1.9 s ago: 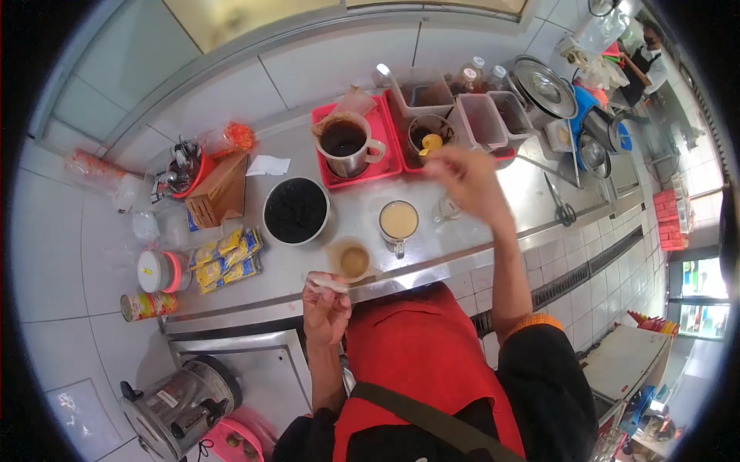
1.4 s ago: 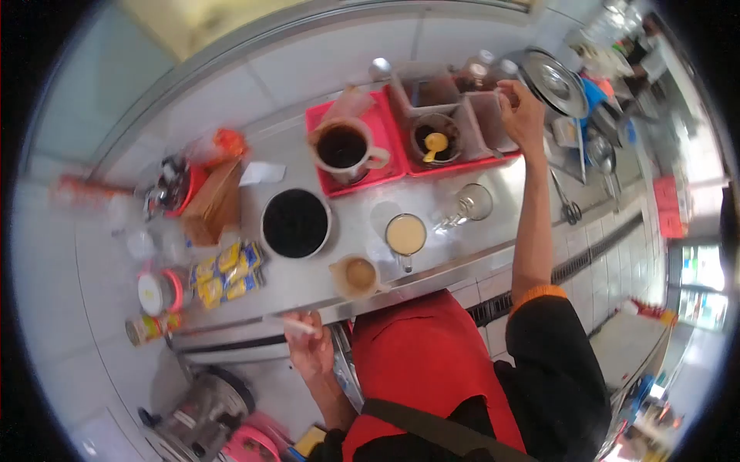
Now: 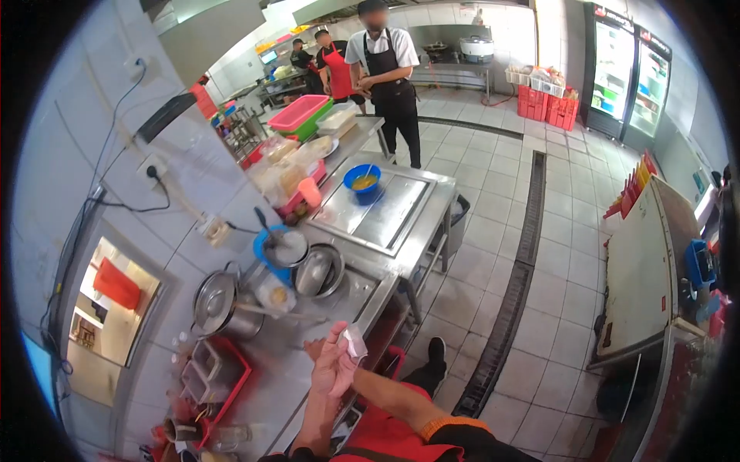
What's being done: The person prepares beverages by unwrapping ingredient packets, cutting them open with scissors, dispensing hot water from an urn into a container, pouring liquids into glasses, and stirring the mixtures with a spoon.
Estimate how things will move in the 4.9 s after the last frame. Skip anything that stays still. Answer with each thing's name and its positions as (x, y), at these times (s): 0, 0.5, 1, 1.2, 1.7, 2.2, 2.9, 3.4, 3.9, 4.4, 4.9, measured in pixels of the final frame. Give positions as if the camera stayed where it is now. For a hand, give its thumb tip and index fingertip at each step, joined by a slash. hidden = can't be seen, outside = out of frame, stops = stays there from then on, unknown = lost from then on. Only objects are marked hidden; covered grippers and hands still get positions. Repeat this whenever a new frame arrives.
small clear packet of white powder: (354, 340) (439, 201) (503, 166) (513, 153) (496, 146) (482, 163) (466, 148) (453, 168) (453, 185) (478, 179) (469, 239)
black-handled scissors: hidden (482, 255) (514, 148) (524, 133) (516, 154) (502, 166) (482, 149) (464, 164) (458, 180) (466, 182) (488, 223)
left hand: (336, 343)/(340, 322) (430, 204)/(430, 196) (504, 168)/(499, 164) (512, 153)/(505, 152) (495, 149)/(490, 149) (487, 166)/(479, 168) (471, 149)/(462, 152) (458, 167)/(451, 171) (455, 184)/(448, 188) (478, 179)/(470, 182) (471, 241)/(459, 244)
right hand: (317, 355)/(316, 346) (473, 260)/(470, 250) (511, 154)/(515, 145) (524, 140)/(524, 133) (524, 158)/(520, 148) (507, 169)/(503, 160) (488, 150)/(484, 145) (472, 163)/(467, 160) (465, 178)/(462, 175) (471, 182)/(470, 179) (490, 220)/(491, 219)

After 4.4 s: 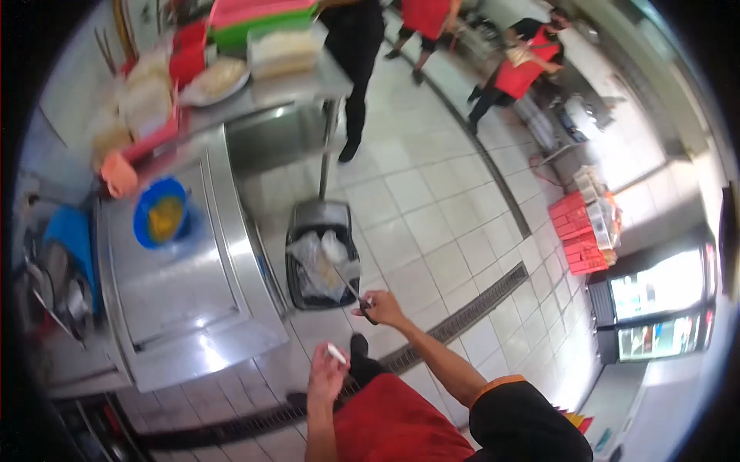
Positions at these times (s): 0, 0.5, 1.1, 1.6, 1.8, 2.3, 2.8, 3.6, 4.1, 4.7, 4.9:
small clear packet of white powder: (336, 353) (200, 445) hidden hidden hidden hidden hidden hidden hidden hidden hidden
black-handled scissors: (357, 297) (308, 392) (95, 407) (62, 371) (59, 361) (54, 360) (50, 356) (55, 361) (58, 365) stops
left hand: (331, 360)/(324, 342) (197, 452)/(189, 436) unknown
right hand: (352, 315)/(364, 302) (303, 400)/(315, 391) (101, 416)/(95, 403) (66, 378)/(63, 368) (64, 371)/(61, 361) (56, 367)/(53, 356) (52, 365)/(49, 354) (58, 372)/(55, 361) (61, 374)/(57, 364) unknown

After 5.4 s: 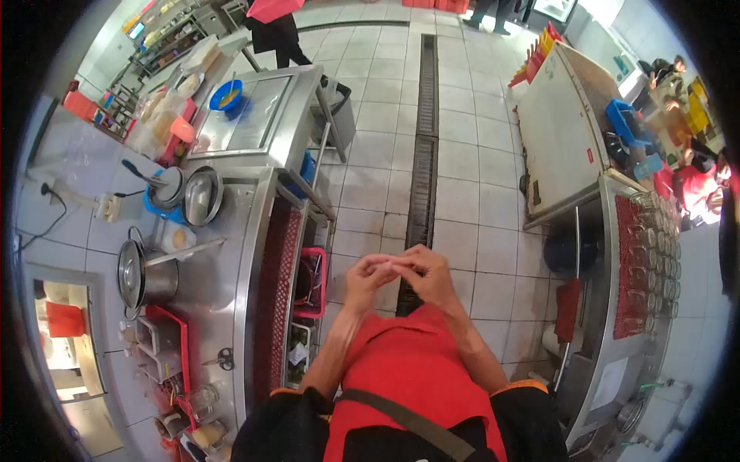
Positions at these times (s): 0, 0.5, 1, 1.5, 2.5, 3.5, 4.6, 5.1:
translucent plastic measuring jug: (226, 458) (226, 458) (226, 458) (226, 458) (226, 458) (223, 461) hidden (271, 336)
left hand: (385, 264)/(389, 259) (368, 225)/(362, 216) (338, 178)/(336, 185) (420, 259)/(425, 266) (374, 378)/(382, 379) outside/(227, 460) unknown
right hand: (399, 266)/(395, 259) (401, 159)/(402, 160) (344, 81)/(345, 82) (364, 138)/(360, 137) (150, 373)/(148, 374) (140, 364)/(137, 361) unknown

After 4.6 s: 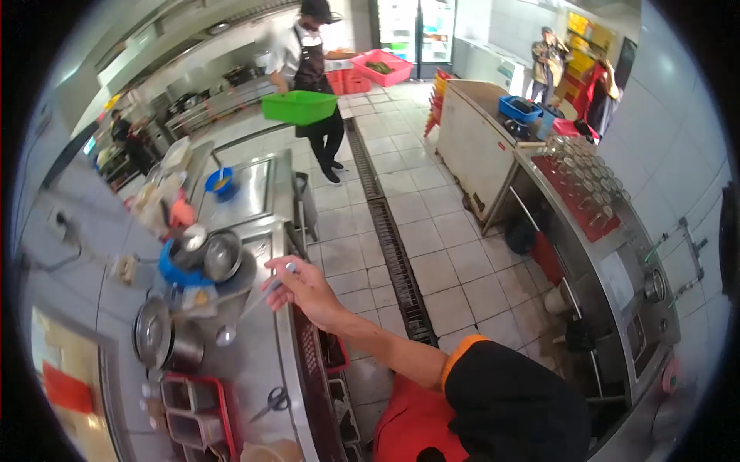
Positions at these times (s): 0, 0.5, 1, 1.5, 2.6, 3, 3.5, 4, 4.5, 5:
translucent plastic measuring jug: hidden (353, 291) (305, 244) (280, 225) (292, 206) (297, 191) (299, 178) (333, 169) (329, 180) (313, 184)
long metal spoon: hidden hidden (318, 248) (292, 228) (298, 207) (309, 196) (313, 188) (341, 178) (342, 185) (321, 190)

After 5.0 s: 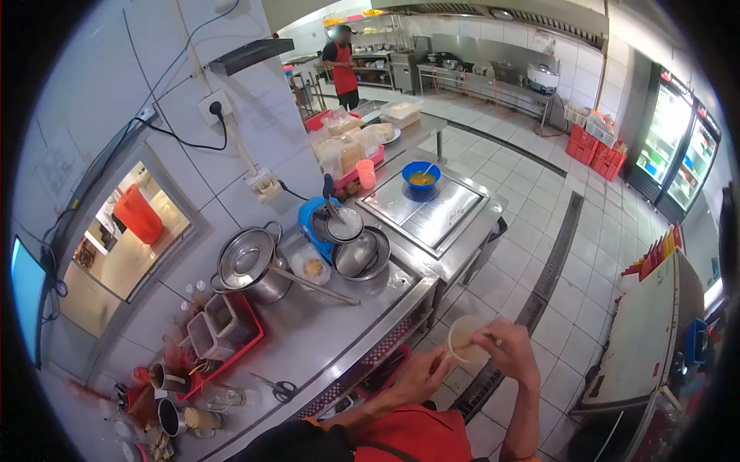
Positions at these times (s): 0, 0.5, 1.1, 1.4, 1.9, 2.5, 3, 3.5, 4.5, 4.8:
translucent plastic measuring jug: (469, 341) (452, 342) (293, 399) (219, 418) (194, 409) (204, 413) (199, 406) (200, 387) outside outside
long metal spoon: (474, 343) (455, 342) (305, 403) (222, 423) (182, 385) (196, 368) (201, 365) (203, 362) outside hidden
left hand: (450, 359)/(452, 355) (436, 365)/(437, 356) (297, 420)/(294, 412) (227, 437)/(227, 437) (199, 422)/(200, 429) (193, 402)/(193, 409) (191, 392)/(188, 399) (196, 383)/(192, 387) outside outside
right hand: (486, 329)/(487, 327) (469, 329)/(469, 326) (301, 394)/(301, 391) (220, 415)/(218, 412) (180, 366)/(182, 366) (197, 354)/(197, 355) (205, 352)/(205, 353) (206, 356)/(205, 356) outside outside

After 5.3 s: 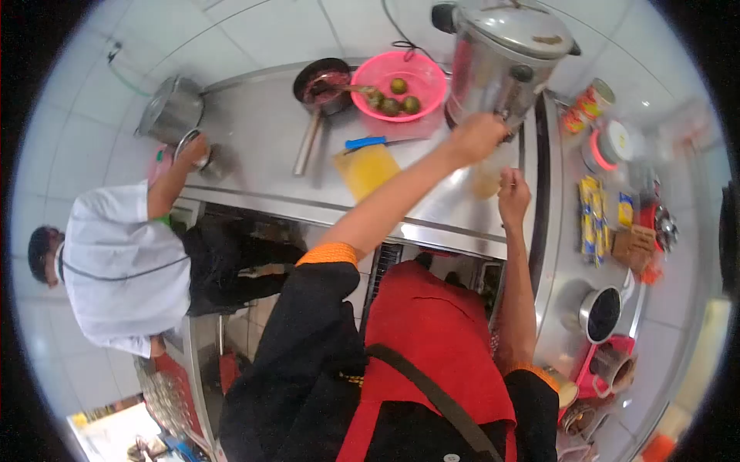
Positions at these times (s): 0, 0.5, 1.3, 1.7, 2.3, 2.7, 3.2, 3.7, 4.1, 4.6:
left hand: (492, 139)/(502, 130) (488, 159)/(493, 145) (488, 154)/(497, 143) (489, 161)/(494, 148) (490, 161)/(493, 148) (492, 161)/(494, 151) (492, 160)/(494, 151) (492, 161)/(494, 151) (495, 162)/(494, 153) (501, 164)/(498, 156)

